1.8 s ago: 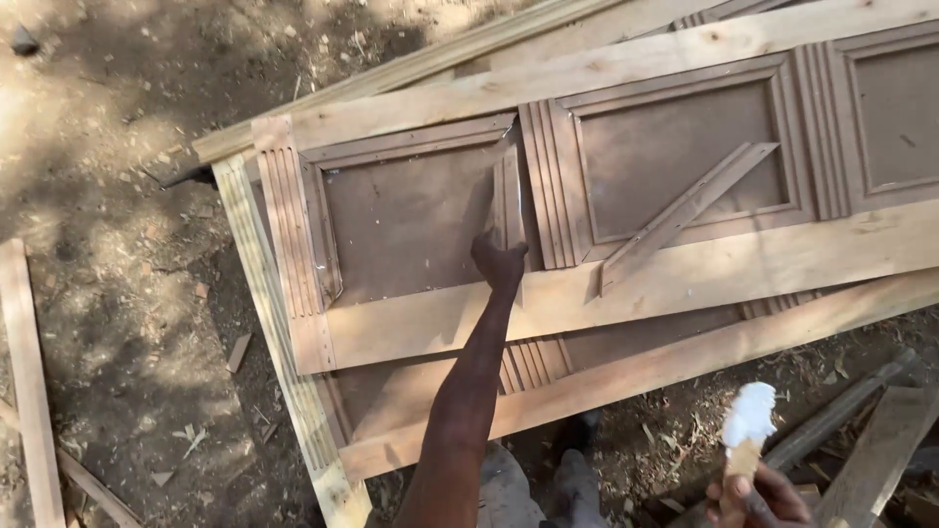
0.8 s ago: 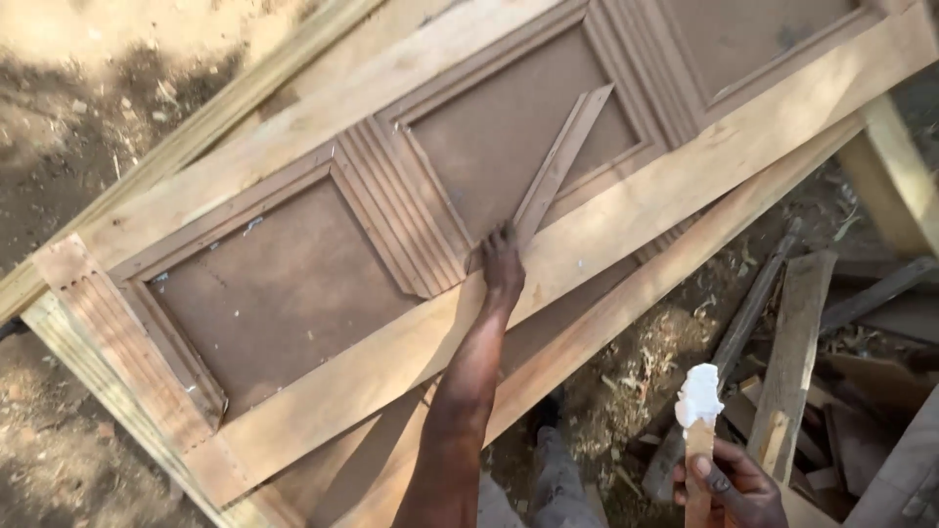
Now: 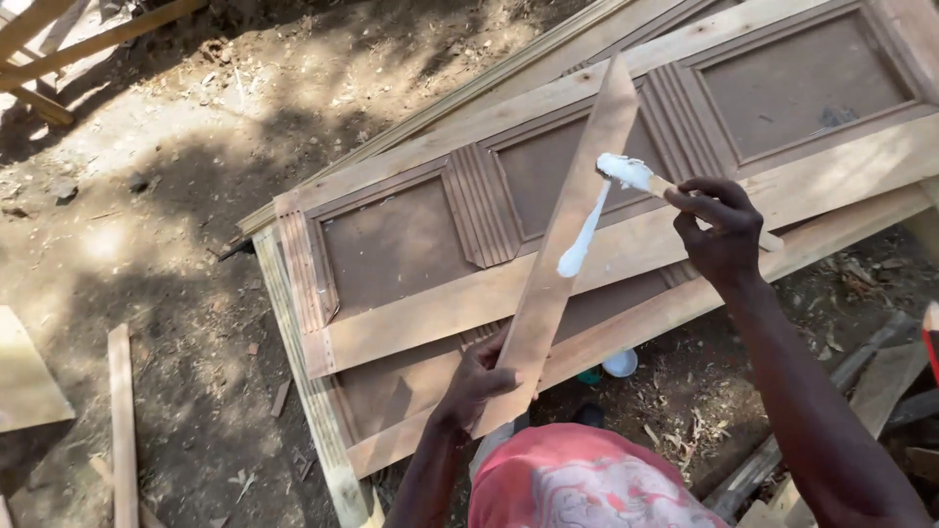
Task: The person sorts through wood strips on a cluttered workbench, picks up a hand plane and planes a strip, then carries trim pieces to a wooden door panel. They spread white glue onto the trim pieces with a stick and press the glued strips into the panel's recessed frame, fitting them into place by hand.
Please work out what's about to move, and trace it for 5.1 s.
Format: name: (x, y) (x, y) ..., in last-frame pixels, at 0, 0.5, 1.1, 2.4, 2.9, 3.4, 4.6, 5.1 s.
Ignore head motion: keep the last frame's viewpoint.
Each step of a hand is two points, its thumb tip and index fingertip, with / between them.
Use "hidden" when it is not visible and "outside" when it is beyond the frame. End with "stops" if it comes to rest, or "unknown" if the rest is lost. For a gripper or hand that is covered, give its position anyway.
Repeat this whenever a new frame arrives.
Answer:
long mitred wooden trim strip: (565, 246) (607, 273) (633, 254) hidden hidden (580, 359) (683, 496) outside
wooden glue spreader stick: (678, 195) (724, 177) (713, 266) hidden (636, 403) (681, 426) outside outside
left hand: (527, 382)/(530, 316) (537, 410)/(562, 345) (571, 393)/(576, 320) unknown
right hand: (686, 204)/(667, 193) (724, 185)/(730, 188) (706, 271)/(695, 266) (617, 372)/(618, 369) (635, 414)/(634, 411) (671, 431)/(678, 427) outside outside

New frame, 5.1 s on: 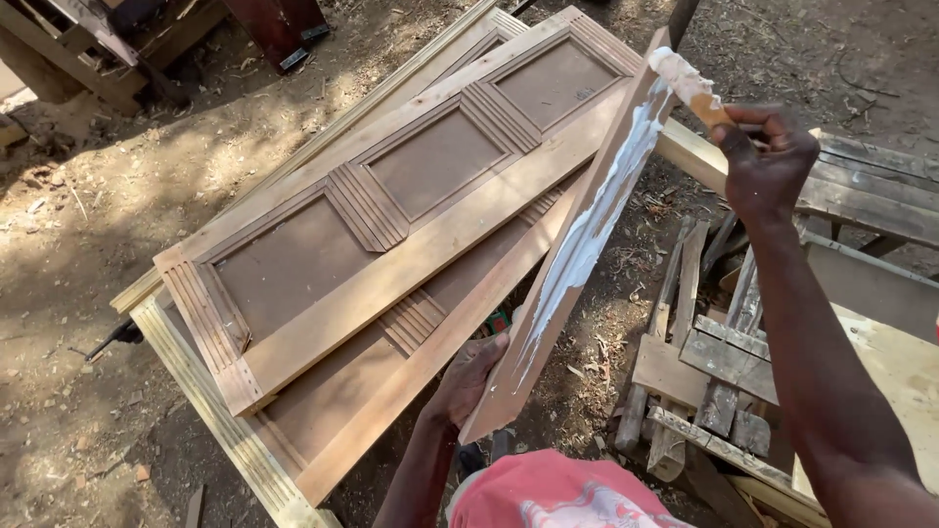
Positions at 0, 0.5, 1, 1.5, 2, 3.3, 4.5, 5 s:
long mitred wooden trim strip: (577, 242) (539, 231) (508, 222) (439, 248) (410, 265) (475, 294) hidden (268, 428)
wooden glue spreader stick: (710, 110) (581, 314) (580, 347) (565, 341) (559, 347) (611, 229) (532, 333) hidden
left hand: (507, 339)/(524, 355) (501, 330)/(523, 326) (497, 278)/(515, 285) (434, 272)/(480, 256) (416, 300)/(462, 277) (442, 398)/(459, 390) unknown
right hand: (709, 122)/(725, 109) (586, 318)/(589, 314) (587, 354)/(590, 351) (567, 349)/(576, 345) (559, 362)/(572, 362) (607, 239)/(623, 233) (528, 332)/(537, 331) (540, 331)/(536, 330)

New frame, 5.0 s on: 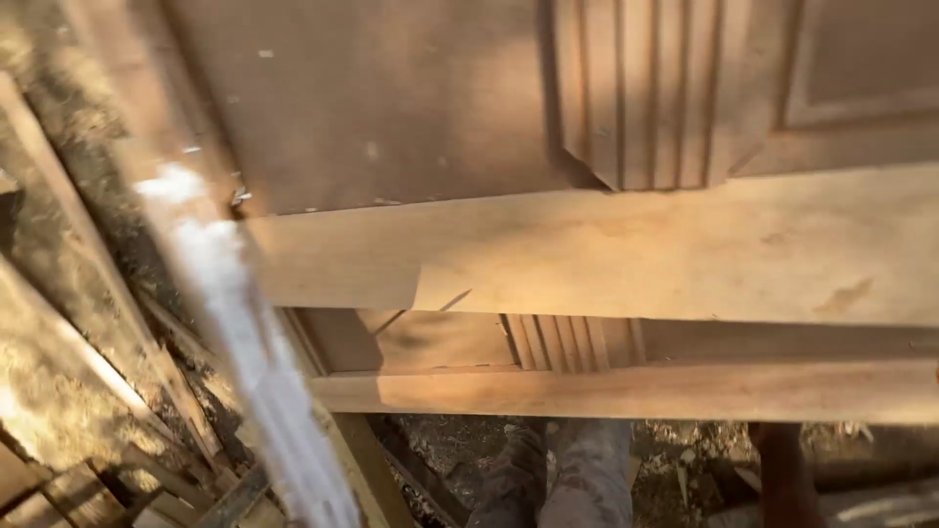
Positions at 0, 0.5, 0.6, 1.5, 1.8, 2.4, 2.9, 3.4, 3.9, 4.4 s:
short mitred wooden trim strip: (581, 66) (581, 66) (581, 66) (581, 66) (581, 66) (581, 66) (581, 66) outside outside outside
long mitred wooden trim strip: (264, 367) (454, 275) (458, 271) (394, 159) (397, 163) (372, 181) (392, 176) (410, 179) (424, 173) (414, 172)
left hand: outside/(349, 508) (328, 411)/(302, 378) (334, 384)/(305, 352) (197, 215)/(168, 200) (200, 223)/(202, 211) (225, 217)/(221, 210) (469, 216)/(428, 129) (488, 201)/(474, 153) (482, 194)/(477, 151) (486, 193)/(485, 142)
right hand: (764, 409)/(758, 387) (510, 478)/(494, 443) (495, 447)/(473, 397) (460, 171)/(447, 110) (463, 179)/(450, 116) (431, 193)/(423, 147) (491, 184)/(468, 158) (543, 98)/(584, 81) (530, 71)/(589, 63) (534, 66)/(582, 65)

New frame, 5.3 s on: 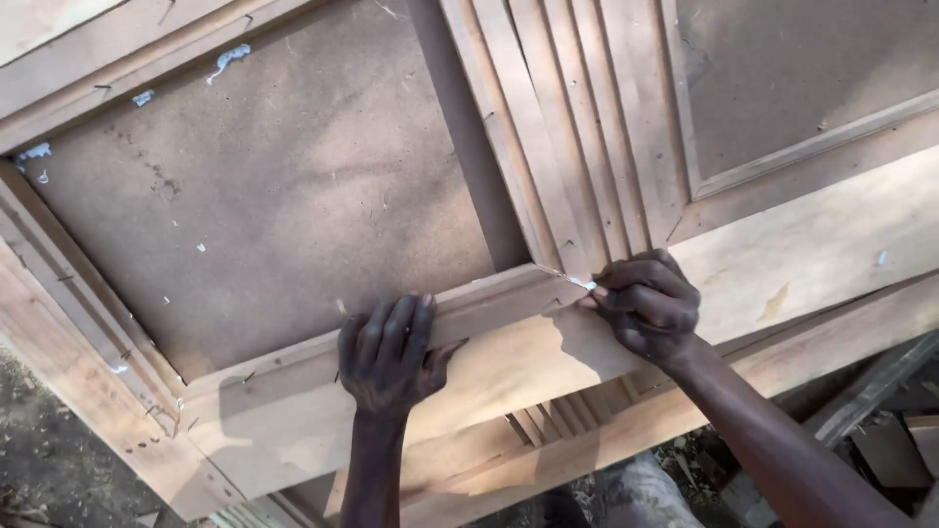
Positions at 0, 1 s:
long mitred wooden trim strip: (381, 345) (353, 359)
left hand: (458, 343)/(433, 294) (453, 341)/(374, 322)
right hand: (584, 289)/(594, 296) (614, 329)/(613, 312)

